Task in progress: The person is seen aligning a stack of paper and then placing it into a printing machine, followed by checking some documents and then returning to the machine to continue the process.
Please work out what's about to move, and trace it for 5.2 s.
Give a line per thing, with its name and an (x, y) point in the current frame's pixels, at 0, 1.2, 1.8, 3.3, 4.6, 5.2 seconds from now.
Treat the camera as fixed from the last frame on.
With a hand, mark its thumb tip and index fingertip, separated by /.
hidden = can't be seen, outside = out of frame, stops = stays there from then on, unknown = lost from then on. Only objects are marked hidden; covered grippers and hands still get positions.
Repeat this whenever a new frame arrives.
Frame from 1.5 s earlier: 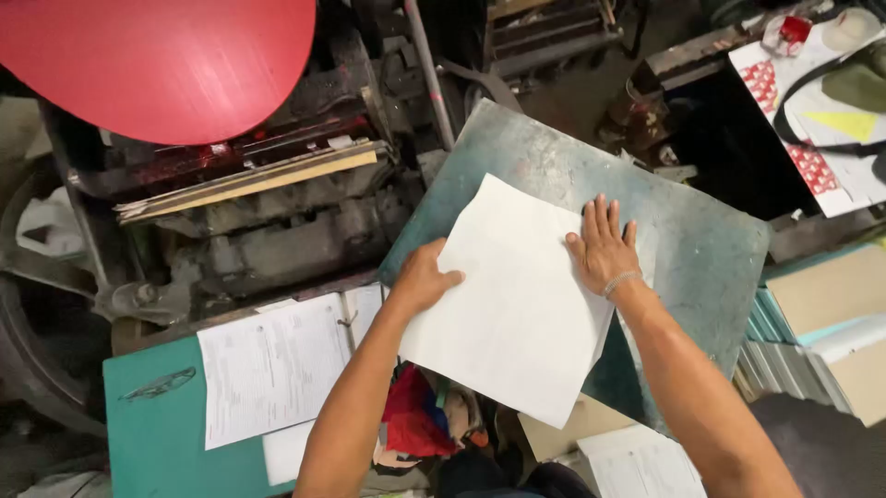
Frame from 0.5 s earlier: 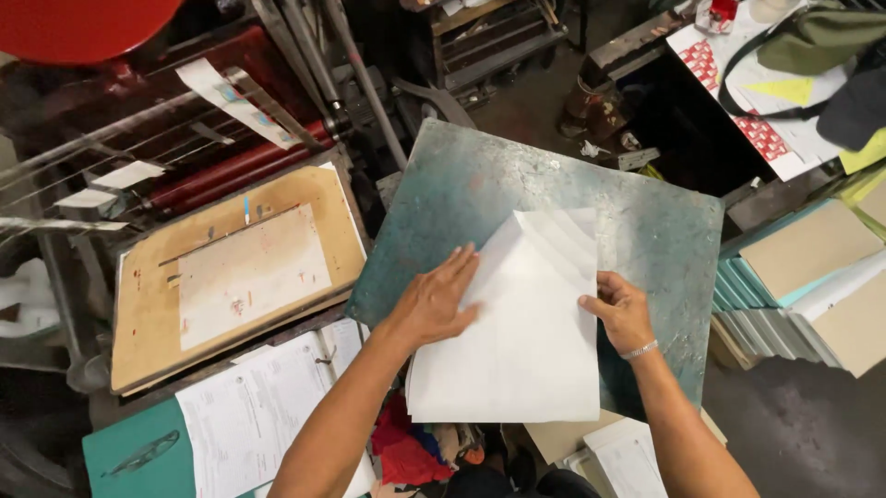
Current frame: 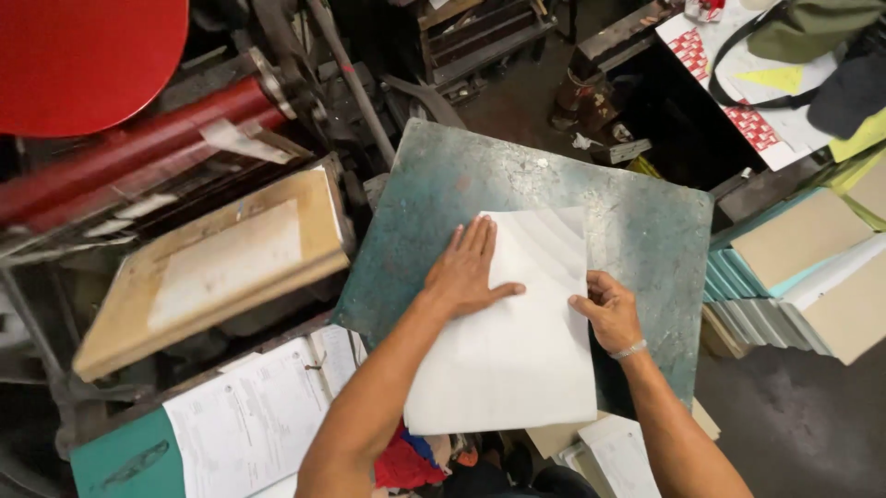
stack of printed forms: (505, 325) (505, 300) (511, 266) (467, 299) (466, 260) (481, 255)
left hand: (523, 288)/(488, 220) (442, 285)/(439, 254) (430, 275)/(421, 263) (420, 310)/(422, 291) (302, 409)/(297, 396) outside
right hand: (572, 296)/(573, 274) (576, 286)/(578, 265) (592, 280)/(589, 278) (543, 309)/(532, 261) (550, 323)/(519, 310) (532, 286)/(536, 280)

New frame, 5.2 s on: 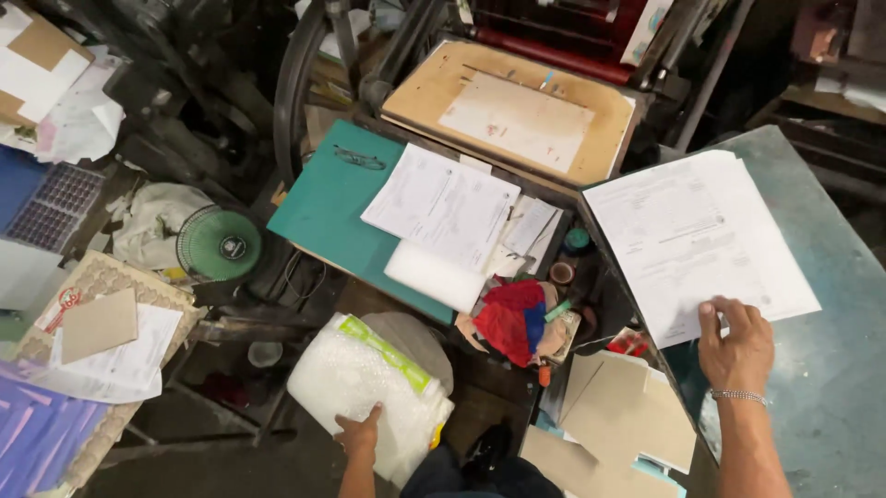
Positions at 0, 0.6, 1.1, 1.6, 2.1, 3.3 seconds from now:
white plastic-wrapped cushion with green stripe: (367, 394) (365, 366) (404, 382) (387, 374) (347, 323) hidden
left hand: (379, 404)/(331, 416) (361, 384)/(324, 353) (381, 390)/(374, 360) (348, 403)/(345, 393) (345, 309)/(343, 298) (350, 201)/(333, 181)
right hand: (708, 306)/(713, 307) (650, 304)/(667, 302) (478, 371)/(498, 379) (457, 339)/(476, 333) (465, 357)/(488, 337) (601, 377)/(618, 382)

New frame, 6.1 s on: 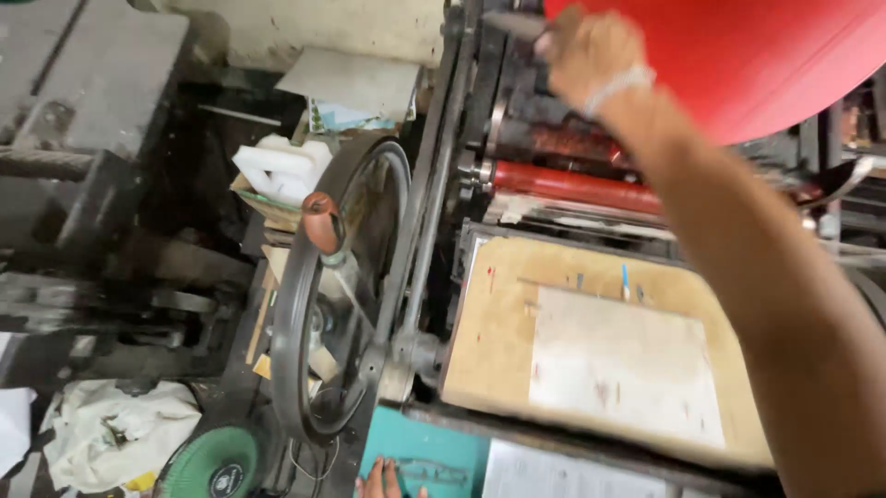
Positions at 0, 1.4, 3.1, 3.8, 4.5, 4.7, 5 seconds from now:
ink knife with green handle: (526, 28) hidden outside outside outside outside hidden
printed form sheet: hidden hidden hidden outside outside outside (743, 421)
left hand: (419, 482)/(389, 462) (399, 469)/(373, 446) (387, 491)/(376, 477) outside outside/(456, 476) (444, 397)/(431, 367) (373, 200)/(337, 147)
right hand: (551, 46)/(574, 40) outside outside outside outside outside outside

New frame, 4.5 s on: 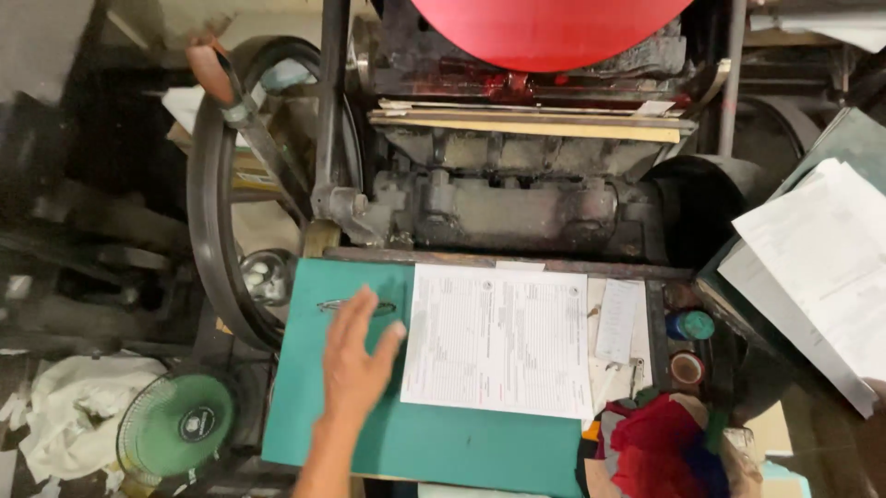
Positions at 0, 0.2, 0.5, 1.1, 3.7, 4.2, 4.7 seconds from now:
press lever with orange handle: (212, 72) (212, 72) (212, 72) (182, 87) hidden hidden (164, 278)
printed form sheet: (824, 263) (787, 260) (623, 200) (503, 153) (483, 316) stops
left hand: (397, 331)/(371, 297) (346, 229)/(328, 203) (266, 93)/(213, 36) (247, 139)/(193, 91) (121, 238)/(77, 236) (187, 130)/(159, 129) (191, 385)/(153, 384)
right hand: (826, 382)/(826, 370) (799, 373)/(801, 358) (708, 287)/(697, 274) (576, 181)/(569, 179) unknown

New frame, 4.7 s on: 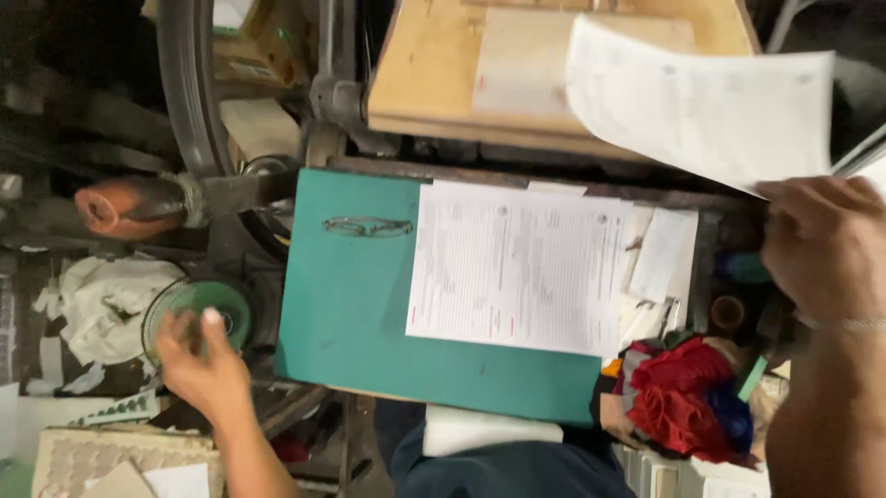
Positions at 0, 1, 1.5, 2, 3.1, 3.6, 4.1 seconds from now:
printed form sheet: (699, 111) hidden hidden (553, 71) (527, 247) (539, 252) (539, 252)
left hand: (212, 310)/(173, 309) (469, 318)/(430, 245) (456, 299)/(420, 239) (537, 139)/(520, 76) (477, 325)/(423, 254) (446, 286)/(400, 231) (574, 143)/(553, 82)

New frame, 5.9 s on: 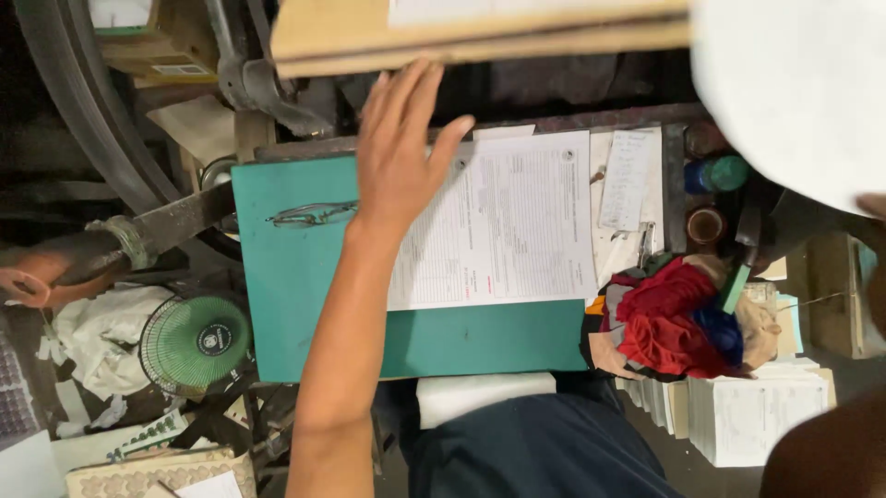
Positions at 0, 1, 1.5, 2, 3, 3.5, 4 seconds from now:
printed form sheet: (505, 11) (471, 217) (480, 222) (480, 222) hidden hidden hidden
printed form sheet: (800, 90) hidden hidden (499, 15) (445, 272) (478, 267) (478, 267)
printed form sheet: hidden hidden hidden (766, 68) hidden hidden outside
left hand: (464, 123)/(431, 69) (440, 318)/(372, 253) (433, 320)/(370, 230) (487, 94)/(454, 22) (449, 349)/(363, 283) (436, 322)/(380, 275) (494, 170)/(455, 102)
right hand: (847, 222)/(844, 203) (704, 144)/(722, 102) unknown

